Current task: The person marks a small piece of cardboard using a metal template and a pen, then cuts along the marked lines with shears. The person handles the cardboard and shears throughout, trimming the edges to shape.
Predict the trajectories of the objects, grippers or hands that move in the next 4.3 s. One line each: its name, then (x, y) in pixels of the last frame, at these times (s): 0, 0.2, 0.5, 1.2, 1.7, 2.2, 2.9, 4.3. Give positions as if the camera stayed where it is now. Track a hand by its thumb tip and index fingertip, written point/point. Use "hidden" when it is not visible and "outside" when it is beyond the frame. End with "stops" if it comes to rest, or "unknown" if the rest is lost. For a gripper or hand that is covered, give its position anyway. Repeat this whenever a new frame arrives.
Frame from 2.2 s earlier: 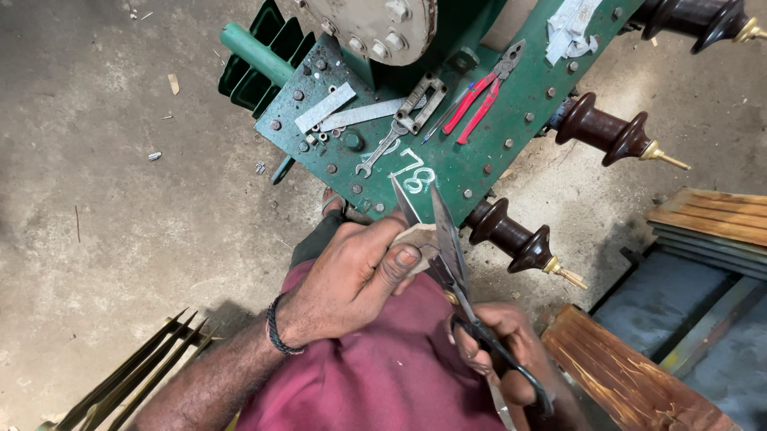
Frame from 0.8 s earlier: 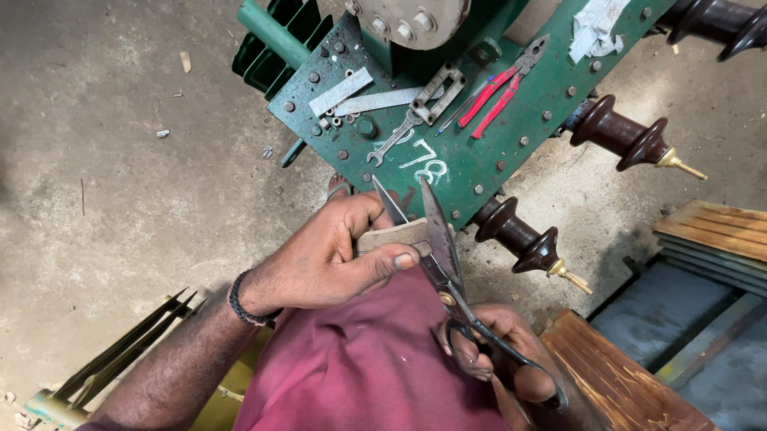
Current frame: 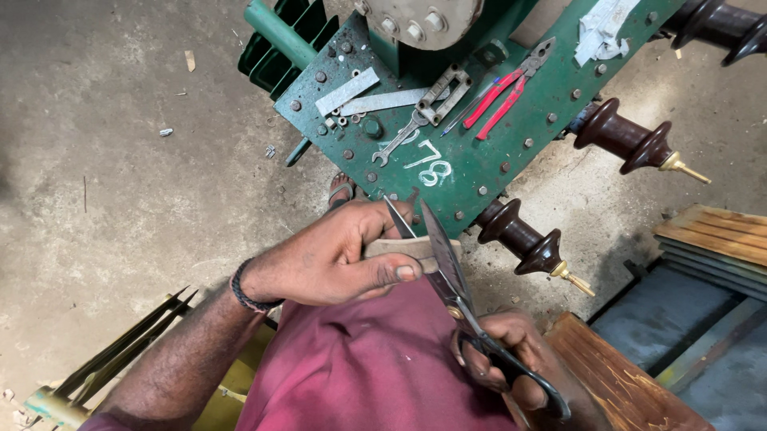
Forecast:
large metal shears with black handles: (458, 310) (461, 312) (454, 290) (452, 290) (452, 296) (456, 304) (454, 293) (444, 283)
small marked brown cardboard piece: (405, 249) (403, 250) (402, 228) (400, 228) (403, 230) (396, 235) (400, 223) (371, 207)
left hand: (415, 271)/(408, 259) (415, 276)/(408, 269) (412, 247)/(392, 244) (416, 242)/(389, 249) (404, 231)/(388, 248) (403, 239)/(382, 253) (421, 242)/(421, 221) (383, 225)/(402, 220)
right hand: (540, 385)/(500, 375) (566, 393)/(485, 375) (544, 375)/(479, 363) (547, 396)/(450, 351) (529, 398)/(457, 362) (529, 397)/(477, 373) (538, 399)/(445, 351) (508, 389)/(455, 342)

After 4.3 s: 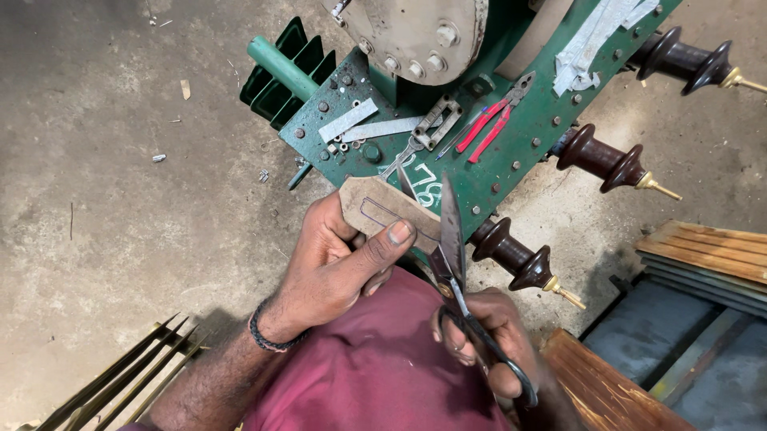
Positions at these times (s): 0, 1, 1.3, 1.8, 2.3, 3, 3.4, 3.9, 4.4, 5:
large metal shears with black handles: (453, 287) (459, 287) (454, 286) (462, 265) (449, 264) (426, 255) (438, 258) (479, 259) (498, 265) (497, 262)
small marked brown cardboard piece: (389, 213) (395, 205) (417, 197) (458, 169) (434, 164) (412, 149) (400, 146) (429, 165) (452, 183) (453, 182)
left hand: (402, 229)/(417, 226) (415, 225)/(412, 216) (425, 218)/(392, 198) (413, 208)/(391, 220) (432, 205)/(410, 208) (409, 197)/(391, 203) (393, 205)/(385, 199) (425, 227)/(417, 219) (447, 237)/(437, 238) (447, 235)/(442, 232)
right hand: (522, 379)/(465, 346) (509, 368)/(477, 341) (494, 374)/(459, 341) (508, 358)/(451, 332) (469, 352)/(433, 325) (428, 340)/(412, 318) (430, 328)/(444, 314) (494, 345)/(495, 312) (506, 356)/(514, 303) (500, 339)/(515, 309)

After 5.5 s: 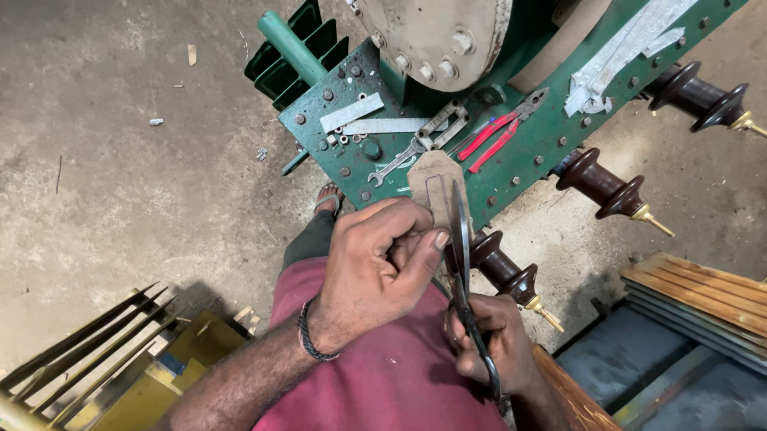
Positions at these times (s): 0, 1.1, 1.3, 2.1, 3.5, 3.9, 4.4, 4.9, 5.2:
large metal shears with black handles: (461, 287) (470, 286) (456, 280) (453, 277) (453, 270) (456, 268) (448, 266) (443, 275) (440, 280)
small marked brown cardboard piece: (439, 195) (435, 203) (427, 207) (424, 209) (421, 216) (422, 220) (420, 213) (416, 218) (417, 220)
left hand: (440, 236)/(428, 237) (440, 246)/(425, 244) (428, 226)/(407, 203) (425, 227)/(393, 234) (420, 230)/(372, 240) (421, 236)/(366, 245) (419, 215)/(397, 230) (416, 221)/(385, 232) (418, 225)/(382, 238)
right hand: (458, 367)/(465, 337) (465, 367)/(477, 336) (458, 371)/(463, 338) (476, 375)/(462, 328) (466, 367)/(467, 324) (449, 358)/(471, 326) (439, 351)/(455, 324) (477, 372)/(443, 329) (471, 375)/(432, 317)

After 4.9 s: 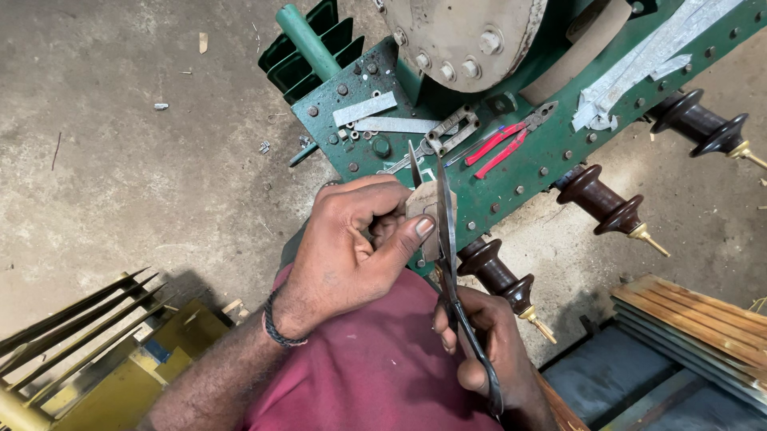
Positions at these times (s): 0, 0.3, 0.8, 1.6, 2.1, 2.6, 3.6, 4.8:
large metal shears with black handles: (448, 278) (446, 283) (448, 281) (444, 276) (441, 273) (446, 283) (446, 282) (468, 299)
small marked brown cardboard piece: (429, 218) (429, 220) (430, 233) (429, 231) (430, 227) (429, 244) (427, 244) (420, 255)
left hand: (428, 221)/(397, 230) (430, 225)/(393, 236) (431, 236)/(397, 240) (430, 237)/(402, 241) (427, 222)/(419, 212) (429, 237)/(420, 231) (410, 210)/(465, 238) (435, 264)/(416, 266)
right hand: (480, 374)/(443, 333) (475, 376)/(433, 320) (466, 369)/(449, 328) (451, 360)/(442, 331) (444, 357)/(432, 325) (462, 368)/(447, 336) (535, 375)/(443, 349) (523, 357)/(495, 359)

